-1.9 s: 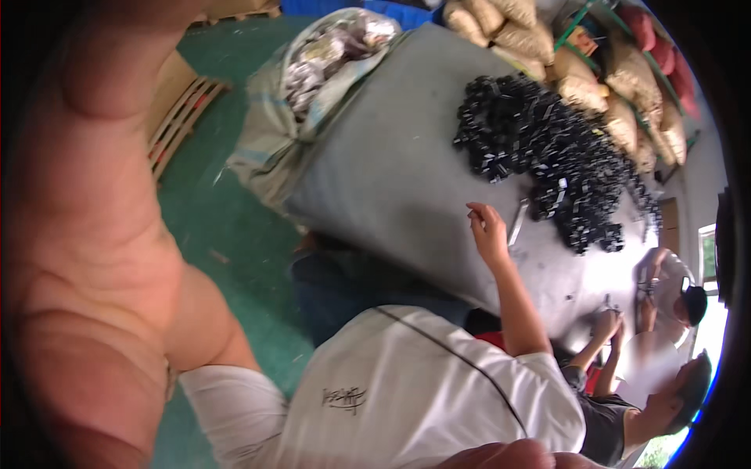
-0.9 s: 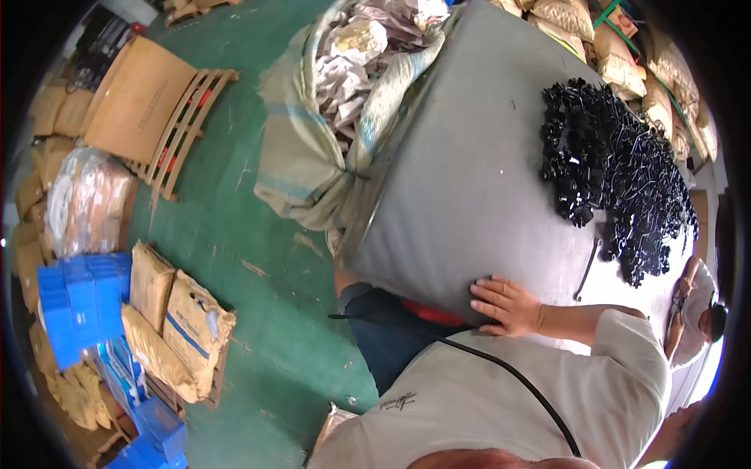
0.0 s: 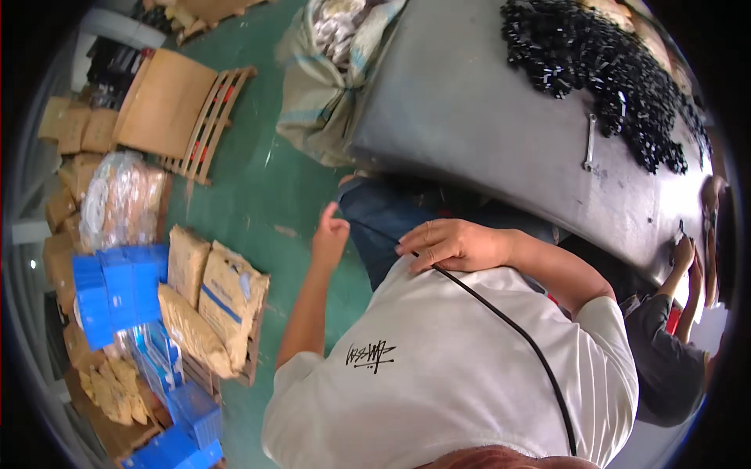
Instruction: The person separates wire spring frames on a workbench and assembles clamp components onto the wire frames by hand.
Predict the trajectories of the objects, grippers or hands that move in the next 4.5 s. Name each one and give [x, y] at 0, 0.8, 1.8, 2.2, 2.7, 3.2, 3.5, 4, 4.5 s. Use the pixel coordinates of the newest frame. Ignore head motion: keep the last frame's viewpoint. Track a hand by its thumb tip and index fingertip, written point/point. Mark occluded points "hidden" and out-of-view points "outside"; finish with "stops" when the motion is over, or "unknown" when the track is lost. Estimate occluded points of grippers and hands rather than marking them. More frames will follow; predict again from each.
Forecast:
black wire spring frame: hidden hidden hidden outside [459, 105] [462, 113] [469, 115] stops
black wire spring frame: hidden hidden hidden hidden hidden hidden hidden outside [457, 26]
left hand: [340, 226]/[331, 211] [468, 221]/[467, 221] [453, 130]/[450, 105] [444, 125]/[443, 107] [446, 104]/[431, 74] [449, 125]/[441, 94] [455, 126]/[449, 98] [456, 133]/[442, 113] [457, 135]/[442, 115]
right hand: [434, 268]/[411, 269] [533, 238]/[522, 225] [598, 40]/[605, 33] [574, 4]/outside [475, 144]/[456, 131] [575, 13]/[579, 2] [586, 11]/[588, 8] outside outside

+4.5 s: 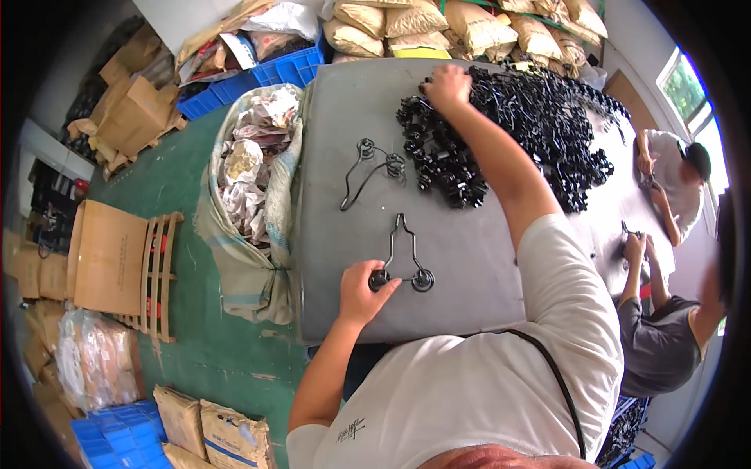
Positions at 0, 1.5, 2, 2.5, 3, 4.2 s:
black wire spring frame: [401, 257] [404, 265] [404, 265] [404, 265] [404, 265] [402, 236]
black wire spring frame: hidden [401, 239] [378, 224] [382, 231] [304, 160] [363, 112]
black wire spring frame: hidden [405, 181] [411, 184] [449, 133] [470, 242] [444, 240]
left hand: [398, 282]/[380, 266] [394, 259]/[388, 225] [380, 267]/[374, 234] [372, 276]/[358, 231] [298, 197]/[288, 163] [423, 288]/[426, 241]
right hand: [425, 87]/[439, 74] [423, 207]/[424, 142] [426, 215]/[414, 151] [453, 154]/[473, 117] [489, 244]/[462, 219] [478, 133]/[504, 131]

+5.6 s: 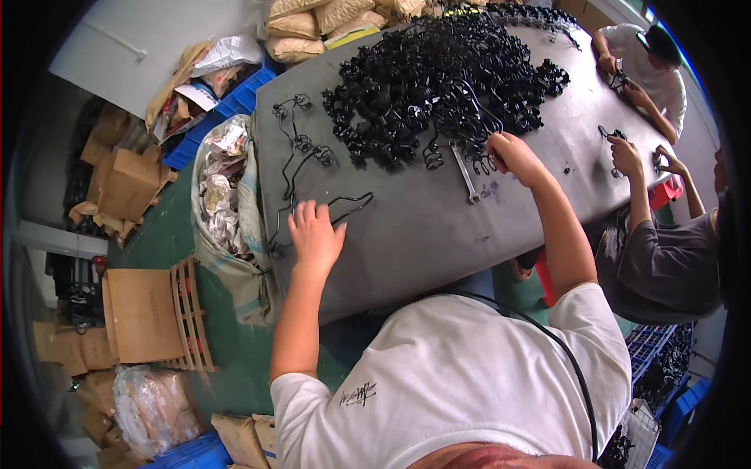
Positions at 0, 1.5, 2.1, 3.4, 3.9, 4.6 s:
black wire spring frame: [338, 211] [314, 238] stops
black wire spring frame: [446, 131] [382, 192] [383, 196] [370, 195] [364, 193] [369, 200]
black wire spring frame: [479, 138] [424, 177] [424, 172] [428, 183] [424, 182] [423, 189]
left hand: [340, 224]/[324, 206] [379, 180]/[377, 172] [376, 180]/[375, 170] [375, 202]/[380, 166] [374, 207]/[374, 175] [384, 212]/[382, 180]
right hand: [492, 138]/[489, 154] [449, 207]/[451, 205] [489, 199]/[483, 196] [432, 169]/[444, 161] [432, 170]/[446, 157] [434, 173]/[449, 163]

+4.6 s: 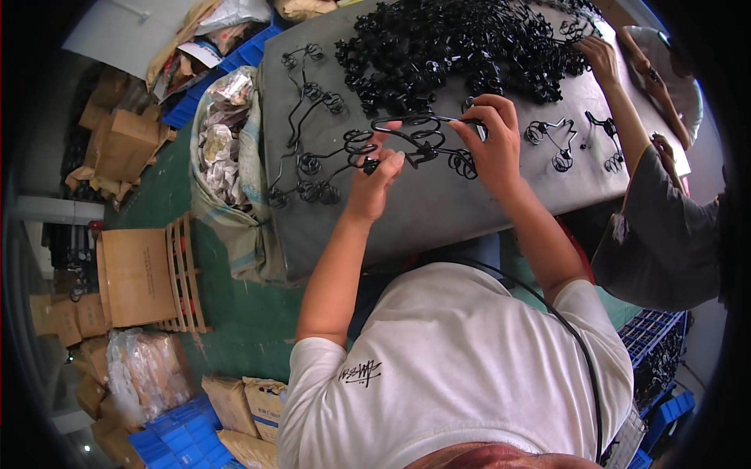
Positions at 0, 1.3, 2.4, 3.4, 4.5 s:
black wire spring frame: [381, 145] [368, 159] [392, 149] [307, 150] [314, 165]
black wire spring frame: [440, 138] [440, 133] [443, 134] [454, 167] [436, 178]
left hand: [398, 158]/[397, 127] [394, 159]/[377, 161] [422, 158]/[404, 148] [331, 157]/[309, 151] [446, 172]/[426, 145]
right hand: [453, 124]/[470, 115] [454, 117]/[469, 112] [442, 108]/[458, 101] [473, 153]/[477, 149] [454, 189]/[448, 163]

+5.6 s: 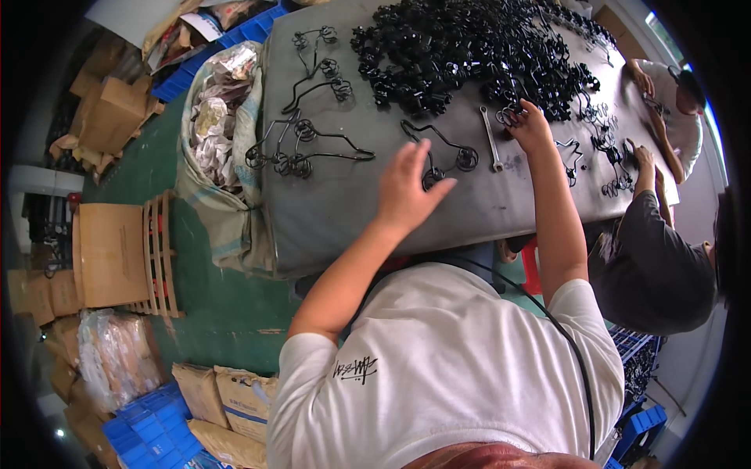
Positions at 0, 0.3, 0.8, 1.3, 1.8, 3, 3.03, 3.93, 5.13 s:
black wire spring frame: [439, 150] [422, 164] [388, 172] [376, 174] [376, 174] [376, 174] [376, 174] [376, 174] [411, 177]
black metal clamp: hidden hidden [445, 115] [453, 155] [462, 159] [472, 160] [472, 159] [479, 160] [455, 148]
silver wrench: [489, 138] [489, 138] [493, 130] [495, 123] [504, 136] stops
left hand: [441, 177]/[421, 143] [416, 192]/[418, 168] [374, 201]/[381, 171] [444, 170]/[457, 144] [452, 164]/[450, 149] [460, 162]/[464, 146] [460, 161]/[465, 145] [466, 161]/[471, 143] [409, 194]/[400, 170]
right hand: [522, 98]/[517, 104] [523, 101]/[531, 104] [456, 114]/[445, 102] [484, 145]/[484, 140] [473, 160]/[475, 158] [486, 162]/[486, 155] [487, 161]/[487, 154] [488, 169]/[485, 149] [463, 158]/[460, 139]

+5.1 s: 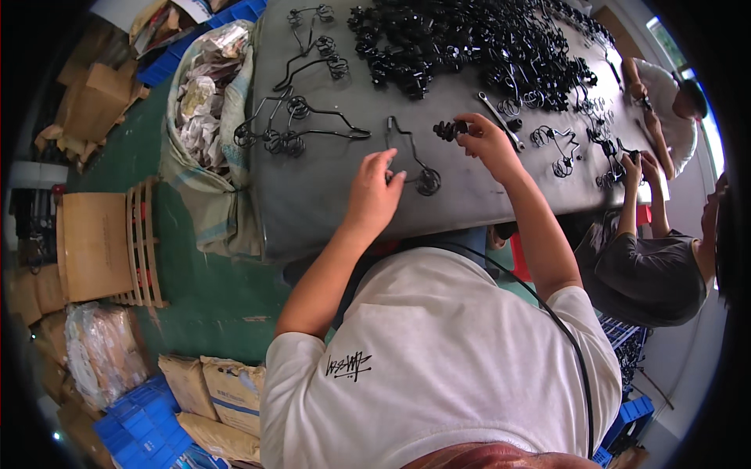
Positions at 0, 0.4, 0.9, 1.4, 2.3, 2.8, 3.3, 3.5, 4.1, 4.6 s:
black wire spring frame: [405, 158] [424, 179] stops
black metal clamp: [449, 130] [425, 156] [417, 153] [415, 158] [411, 152] stops
small black clamp plate: hidden hidden [487, 142] [487, 142] [487, 142] [487, 142] [487, 142] [487, 142] [456, 148] [428, 155]
left hand: [403, 176]/[394, 151] [411, 175]/[404, 147] [408, 163]/[401, 153] [404, 160]/[401, 175] [407, 165]/[399, 147] [404, 168]/[402, 142] [414, 170]/[411, 141] stops
right hand: [458, 140]/[454, 121] [442, 158]/[433, 141] [429, 156]/[419, 138] [425, 158]/[417, 143] [418, 154]/[411, 142] [424, 159]/[413, 139] [427, 165]/[414, 137] [455, 155]/[450, 131] [461, 141]/[458, 138] [430, 152]/[430, 149]

